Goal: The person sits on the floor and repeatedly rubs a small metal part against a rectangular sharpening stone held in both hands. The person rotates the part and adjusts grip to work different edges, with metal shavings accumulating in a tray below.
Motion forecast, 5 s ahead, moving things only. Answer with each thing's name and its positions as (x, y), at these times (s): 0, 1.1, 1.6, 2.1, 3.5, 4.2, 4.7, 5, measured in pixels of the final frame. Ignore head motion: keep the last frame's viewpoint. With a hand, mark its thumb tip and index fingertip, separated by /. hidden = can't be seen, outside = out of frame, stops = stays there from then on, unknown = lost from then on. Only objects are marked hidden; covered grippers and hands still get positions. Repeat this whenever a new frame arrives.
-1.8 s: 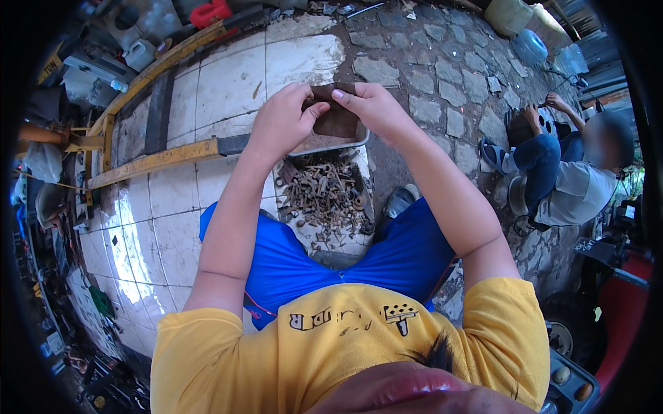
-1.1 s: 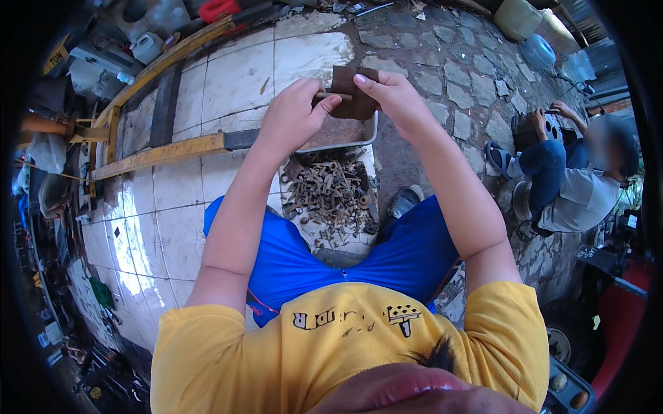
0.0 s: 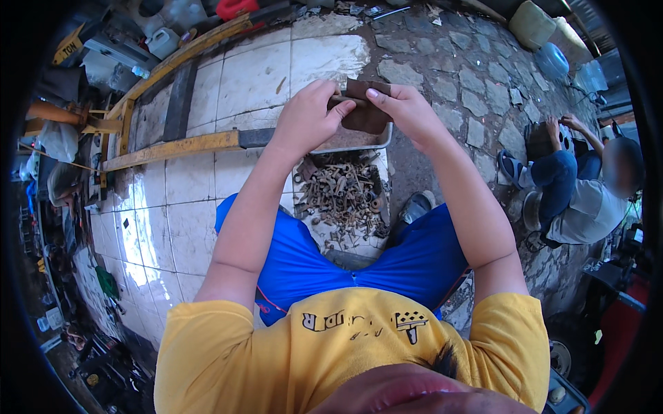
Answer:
brown sandpaper sheet: (367, 108) (357, 117) (359, 114) (367, 99) (372, 98) (361, 108) (359, 98) (369, 90)
long metal bolt: (343, 99) (336, 102) (338, 102) (341, 96) (345, 99) (340, 101) (335, 84) (325, 80)
left hand: (355, 105)/(334, 98) (346, 109)/(328, 104) (351, 107)/(332, 103) (349, 102)/(327, 102) (353, 106)/(333, 104) (352, 107)/(335, 102) (344, 84)/(343, 79) (333, 78)/(337, 72)
right hand: (369, 89)/(363, 99) (354, 100)/(346, 110) (356, 98)/(352, 108) (367, 84)/(360, 95) (367, 85)/(359, 98) (359, 100)/(358, 105) (356, 98)/(349, 92) (369, 83)/(364, 87)

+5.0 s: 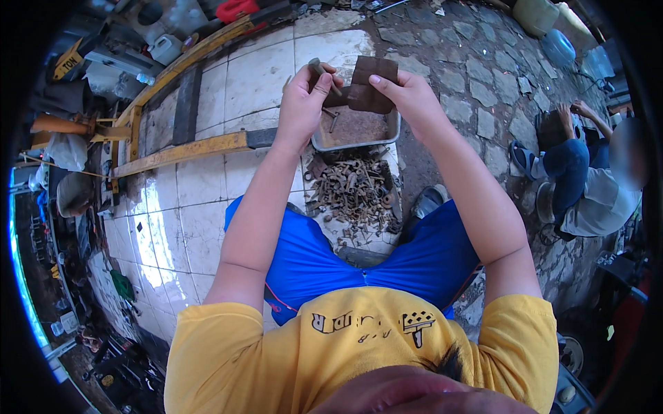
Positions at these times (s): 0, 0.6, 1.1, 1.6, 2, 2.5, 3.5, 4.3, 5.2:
brown sandpaper sheet: (372, 85) (378, 82) (375, 96) (373, 99) (377, 96) (381, 91) (376, 94) (380, 77) (367, 99)
long metal bolt: (326, 78) (346, 92) (362, 95) (355, 99) (364, 103) (363, 96) (357, 95) (347, 75) (337, 90)
left hand: (333, 75)/(337, 68) (354, 98)/(344, 89) (354, 100)/(346, 104) (352, 102)/(346, 104) (357, 108)/(347, 108) (355, 103)/(344, 106) (350, 99)/(339, 107) (339, 75)/(350, 104) (350, 87)/(340, 93)
right hand: (371, 78)/(367, 82) (367, 88)/(364, 84) (370, 78)/(366, 91) (368, 89)/(365, 100) (371, 80)/(369, 95) (372, 81)/(365, 88) (375, 76)/(367, 90) (388, 62)/(378, 65) (358, 105)/(362, 98)

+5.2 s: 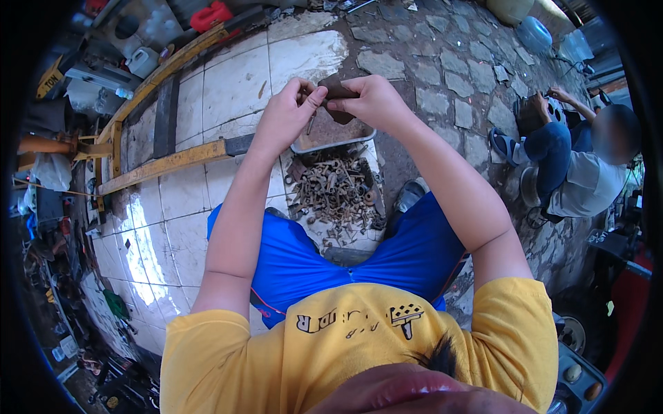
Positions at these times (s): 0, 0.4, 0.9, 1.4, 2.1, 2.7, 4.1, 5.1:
brown sandpaper sheet: (340, 98) (340, 90) (340, 86) (343, 84) (346, 81) (341, 88) (343, 92) (346, 83)
long metal bolt: (310, 92) (321, 90) (327, 93) (320, 85) (323, 93) stops
left hand: (322, 88)/(313, 94) (311, 81)/(312, 82) (314, 92)/(308, 90) (311, 92)/(304, 83) (315, 99)/(311, 91) (317, 97)/(314, 89) (319, 93)/(314, 89) (315, 95)/(311, 94)
right hand: (331, 105)/(335, 98) (337, 82)/(331, 86) (343, 74)/(332, 82) (341, 77)/(332, 80) (343, 75)/(335, 79) (338, 80)/(330, 87) (346, 73)/(337, 84) (341, 74)/(332, 83)

